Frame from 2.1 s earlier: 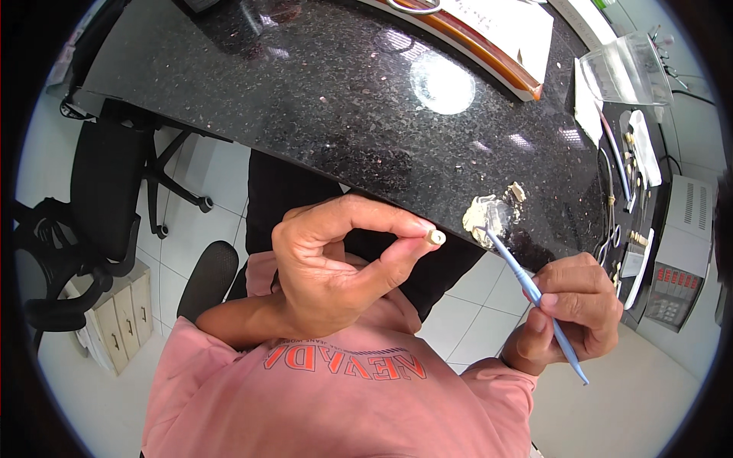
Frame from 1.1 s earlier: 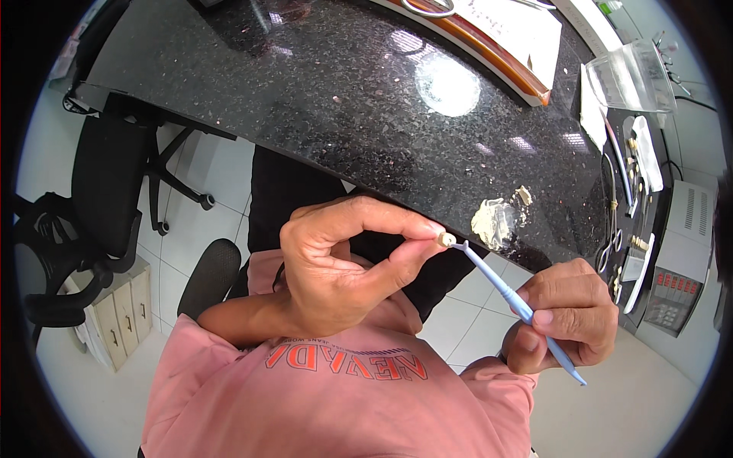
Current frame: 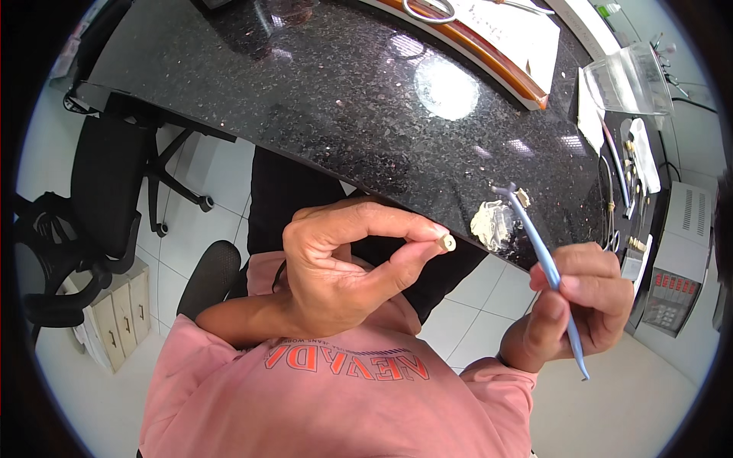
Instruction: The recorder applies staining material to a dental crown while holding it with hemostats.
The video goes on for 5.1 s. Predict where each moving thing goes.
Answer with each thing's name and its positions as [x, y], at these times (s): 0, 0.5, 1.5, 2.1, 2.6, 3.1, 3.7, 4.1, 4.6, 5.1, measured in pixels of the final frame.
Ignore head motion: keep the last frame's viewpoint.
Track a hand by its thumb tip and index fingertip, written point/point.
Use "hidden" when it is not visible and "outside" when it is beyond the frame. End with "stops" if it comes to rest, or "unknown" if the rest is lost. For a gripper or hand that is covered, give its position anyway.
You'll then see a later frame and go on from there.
light blue dental applicator tool: [553, 277] [533, 264] [528, 304] [524, 302] [523, 305] [528, 305] [526, 301] [526, 306] [527, 304] [552, 289]
right hand: [529, 293]/[562, 288] [514, 266]/[548, 261] [516, 315]/[545, 307] [510, 311]/[541, 303] [504, 315]/[538, 308] [510, 318]/[544, 306] [514, 312]/[545, 304] [512, 318]/[544, 310] [511, 318]/[543, 307] [542, 305]/[570, 297]

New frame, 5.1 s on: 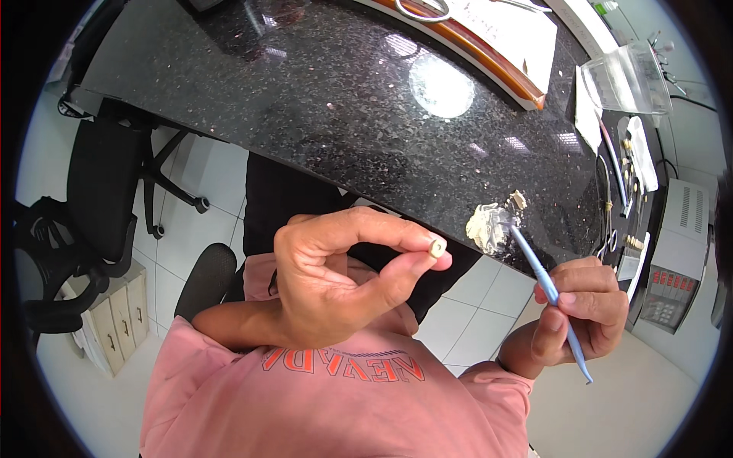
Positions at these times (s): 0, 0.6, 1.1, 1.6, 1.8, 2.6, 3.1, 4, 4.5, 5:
cream dental crown on a stick: [438, 247] [448, 225] [449, 217] [449, 219] [452, 220] [453, 223] [455, 227] stops
light blue dental applicator tool: [550, 291] [534, 300] [526, 301] [528, 302] [528, 302] [528, 305] [528, 306] stops
left hand: [418, 251]/[420, 244] [426, 250]/[439, 240] [426, 239]/[437, 240] [427, 242]/[437, 241] [428, 243]/[438, 242] [428, 253]/[446, 236] [431, 257]/[444, 237] [432, 254]/[431, 240] [433, 256]/[433, 240] [434, 259]/[439, 242]
right hand: [540, 307]/[568, 299] [524, 302]/[552, 301] [511, 328]/[545, 311] unknown

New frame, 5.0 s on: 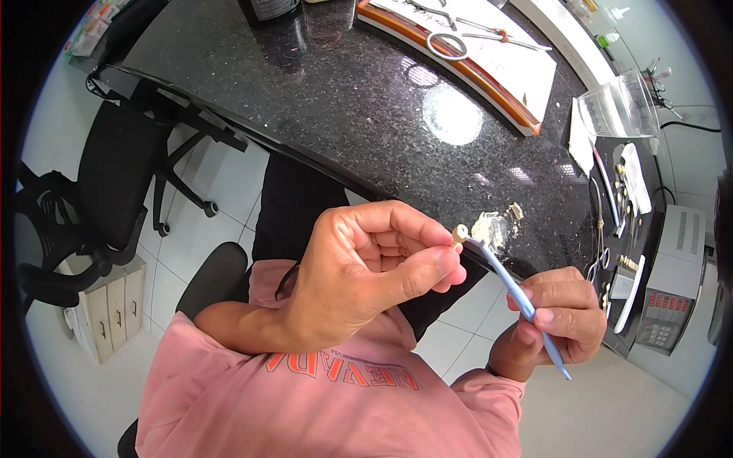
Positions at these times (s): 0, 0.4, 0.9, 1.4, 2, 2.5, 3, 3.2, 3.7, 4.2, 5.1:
cream dental crown on a stick: [460, 234] [456, 234] [450, 236] [449, 232] [453, 225] [455, 221] [456, 223] [456, 224] [453, 224] [449, 229] [452, 221]
light blue dental applicator tool: [525, 306] [521, 311] [542, 280] [532, 288] [531, 297] [529, 296] [523, 300] [525, 297] [527, 301] [546, 275] [531, 294]
right hand: [509, 343]/[539, 313] [509, 344]/[540, 312] [527, 285]/[553, 281] [526, 292]/[547, 290] [527, 295]/[545, 295] [520, 318]/[547, 304] [515, 326]/[541, 305] [513, 306]/[542, 299] [525, 312]/[549, 297] [534, 278]/[560, 280] [523, 296]/[546, 296]

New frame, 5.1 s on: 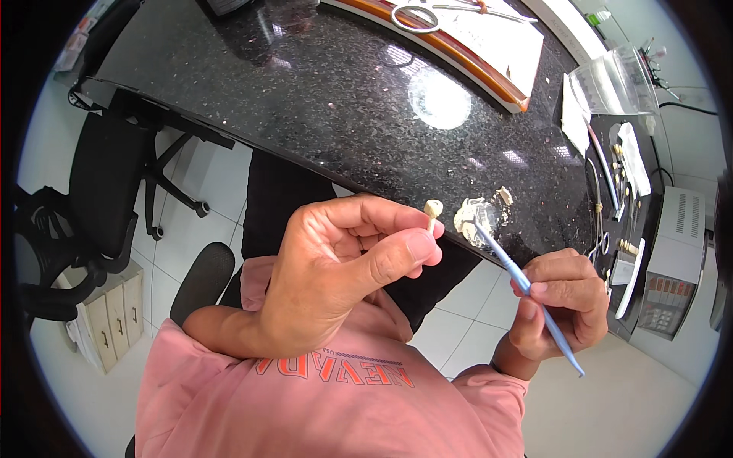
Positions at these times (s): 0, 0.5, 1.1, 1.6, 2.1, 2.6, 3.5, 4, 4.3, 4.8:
light blue dental applicator tool: [525, 286] [519, 287] [518, 286] [516, 290] [515, 293] [516, 292] [527, 293] [522, 289] [529, 300] [513, 291]
left hand: [419, 241]/[430, 221] [419, 227]/[428, 229] [421, 231]/[429, 229] [419, 232]/[428, 231] [423, 235]/[428, 233] [425, 237]/[423, 234] [427, 248]/[421, 234] [426, 250]/[427, 225] [426, 235]/[425, 232] [423, 238]/[436, 225]
right hand: [516, 288]/[542, 288] [506, 296]/[538, 288] [502, 294]/[534, 288] [503, 293]/[536, 291] [500, 296]/[534, 291] [505, 309]/[536, 293] [519, 293]/[545, 291] [515, 289]/[538, 290] [512, 296]/[536, 296] [500, 298]/[535, 292]

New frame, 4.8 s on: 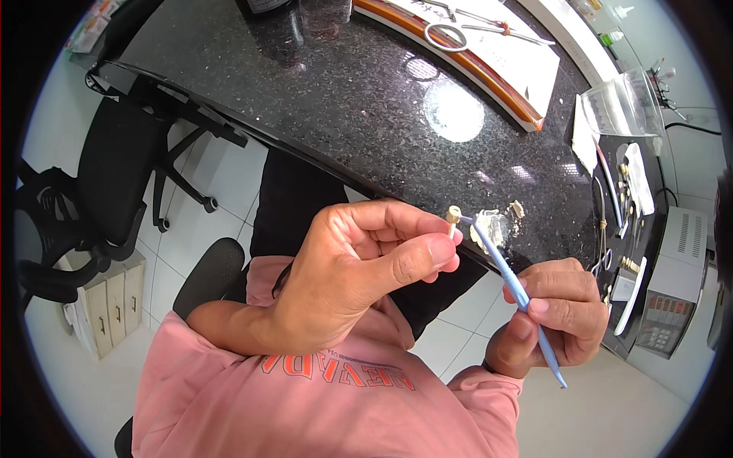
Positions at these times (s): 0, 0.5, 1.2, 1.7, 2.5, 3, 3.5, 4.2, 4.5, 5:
cream dental crown on a stick: [454, 215] [454, 217] [455, 219] [454, 218] [455, 218] [455, 218] [452, 219] [446, 228] [445, 221] [446, 216]
light blue dental applicator tool: [521, 298] [523, 298] [520, 303] [520, 303] [521, 303] [520, 301] [537, 276] [538, 295] [532, 296] [524, 304]
right hand: [509, 303]/[541, 299] [511, 304]/[540, 300] [507, 311]/[540, 304] [507, 314]/[538, 306] [509, 312]/[540, 305] [505, 309]/[538, 302] [519, 278]/[549, 273] [531, 298]/[554, 293] [526, 300]/[547, 295] [515, 314]/[543, 306]

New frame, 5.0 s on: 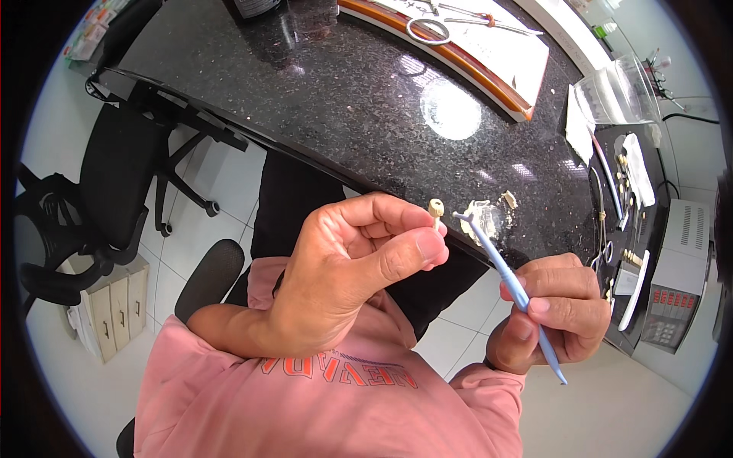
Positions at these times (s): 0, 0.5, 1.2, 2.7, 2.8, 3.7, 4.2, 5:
right hand: [510, 306]/[539, 298] [499, 296]/[532, 292] [491, 308]/[530, 297] [495, 313]/[532, 300] [495, 313]/[532, 300] [503, 302]/[537, 295] [498, 300]/[532, 295] [499, 297]/[531, 294]

